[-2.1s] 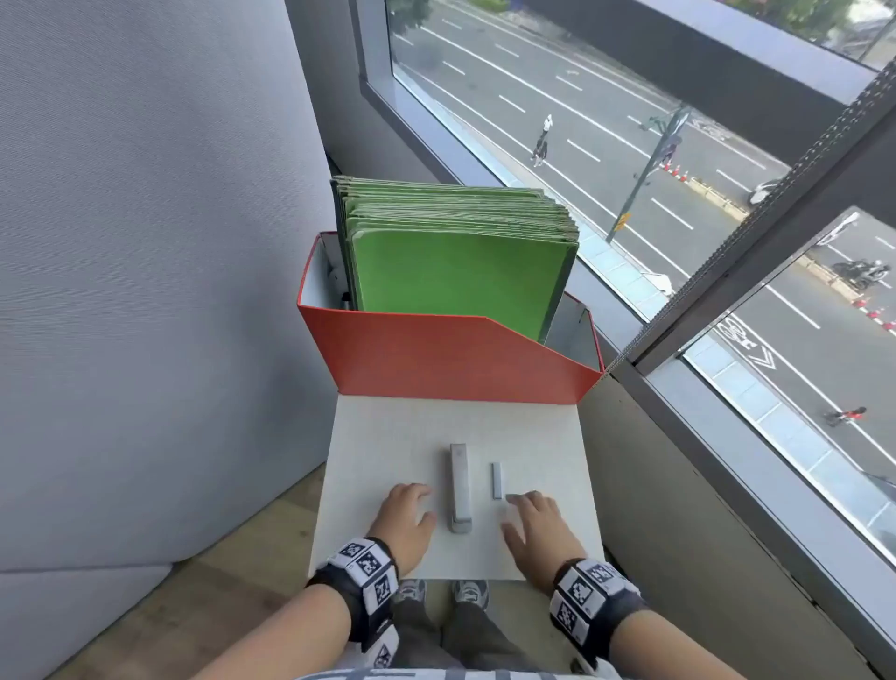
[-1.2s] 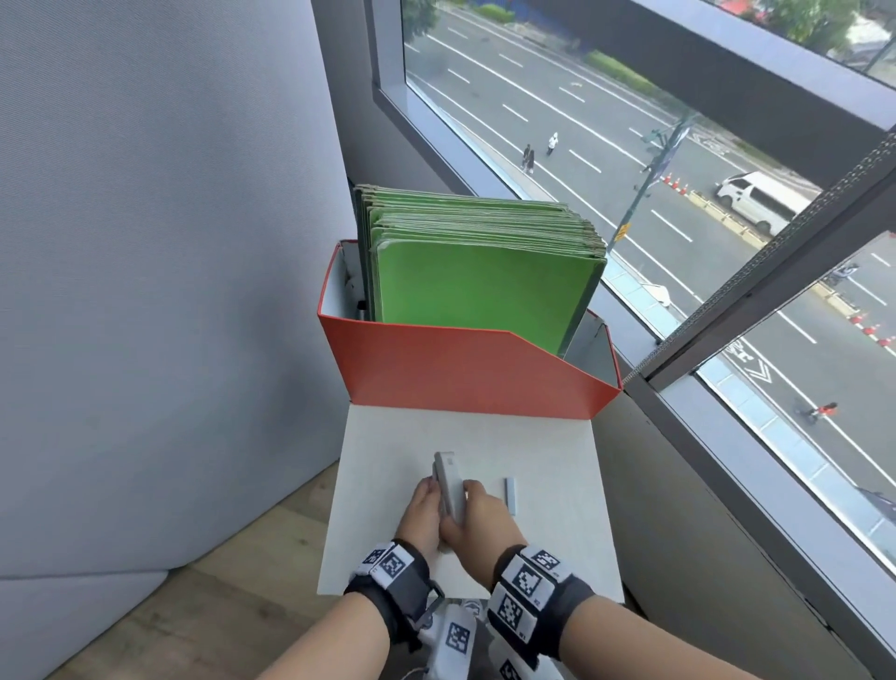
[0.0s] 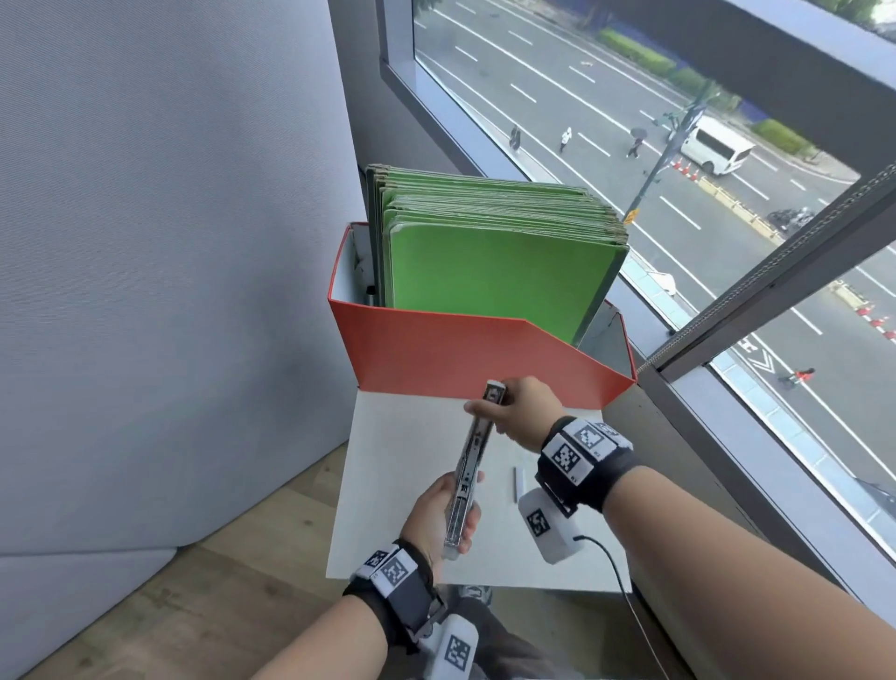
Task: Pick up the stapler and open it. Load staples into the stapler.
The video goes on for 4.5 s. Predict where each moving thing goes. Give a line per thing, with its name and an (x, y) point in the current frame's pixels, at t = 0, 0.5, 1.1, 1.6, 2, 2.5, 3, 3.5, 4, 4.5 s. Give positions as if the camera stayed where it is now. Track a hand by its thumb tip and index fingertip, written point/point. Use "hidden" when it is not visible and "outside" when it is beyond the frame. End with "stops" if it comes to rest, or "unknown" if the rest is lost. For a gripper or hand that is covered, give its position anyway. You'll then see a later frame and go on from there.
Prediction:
strip of staples: (518, 484) (518, 484) (518, 484) (508, 492) (499, 500) hidden hidden hidden hidden hidden
left hand: (455, 488)/(484, 482) (454, 460)/(486, 480) (458, 442)/(486, 453) (446, 448)/(469, 455) (458, 442)/(479, 451) (467, 441)/(485, 455) stops
right hand: (464, 404)/(489, 416) (471, 387)/(496, 423) (514, 453)/(525, 456) (517, 480)/(520, 473) (494, 481)/(497, 486) (487, 498)/(486, 500) (488, 507)/(485, 506) (490, 504)/(487, 503) (489, 483)/(488, 482) (487, 476)/(485, 475)

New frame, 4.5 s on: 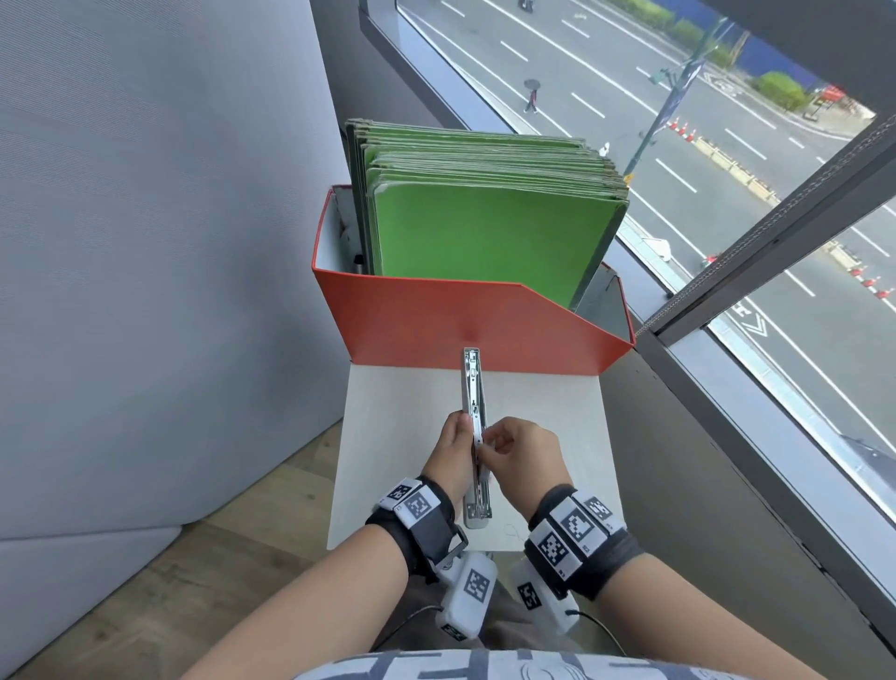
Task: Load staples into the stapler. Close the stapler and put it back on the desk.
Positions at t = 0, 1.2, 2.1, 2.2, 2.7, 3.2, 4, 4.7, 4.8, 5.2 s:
grey stapler: (476, 439) (471, 434) (474, 435) (473, 436) (473, 433) (474, 436) (472, 434) (497, 466) (492, 464) (490, 445)
left hand: (466, 416)/(484, 429) (462, 412)/(477, 424) (463, 409)/(480, 428) (464, 409)/(481, 427) (462, 408)/(483, 419) (461, 410)/(484, 416) (464, 412)/(480, 425) (489, 435)/(514, 441) (479, 435)/(510, 446) (474, 440)/(504, 470)
right hand: (485, 446)/(483, 445) (481, 466)/(474, 463) (485, 474)/(485, 476) (495, 477)/(489, 475) (501, 458)/(483, 457) (500, 453)/(482, 456) (488, 473)/(470, 451) (495, 373)/(498, 373) (494, 372)/(497, 374) (494, 361)/(497, 357)

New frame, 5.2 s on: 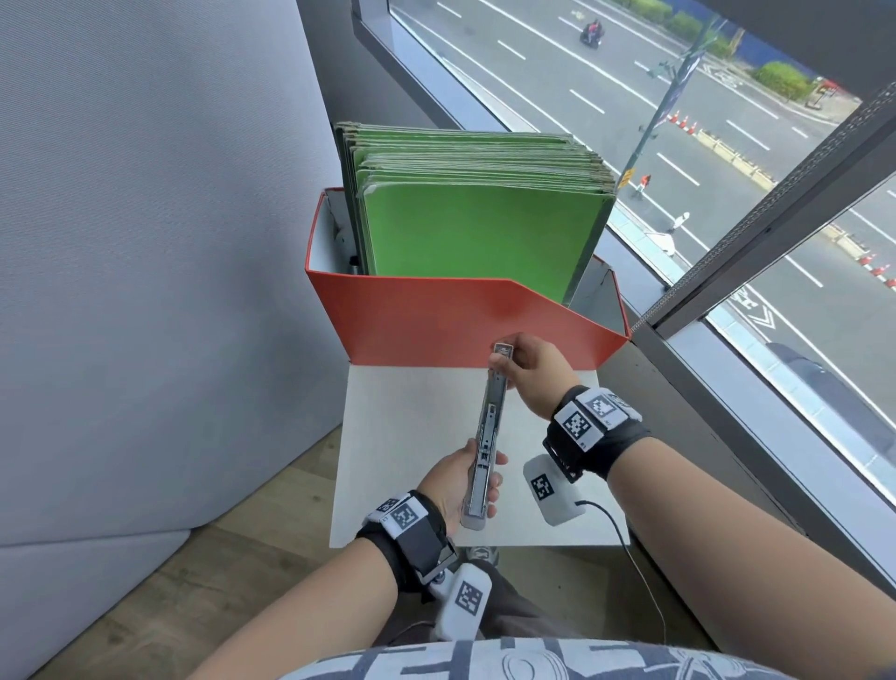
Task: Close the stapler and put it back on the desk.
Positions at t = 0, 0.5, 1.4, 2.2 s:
grey stapler: (487, 440) (474, 451) (482, 453) (411, 417)
left hand: (471, 436)/(502, 465) (469, 423)/(485, 435) (497, 427)/(498, 441) (422, 425)/(422, 428)
right hand: (489, 357)/(493, 354) (474, 465)/(469, 445) (477, 481)/(485, 458) (407, 460)/(410, 445)

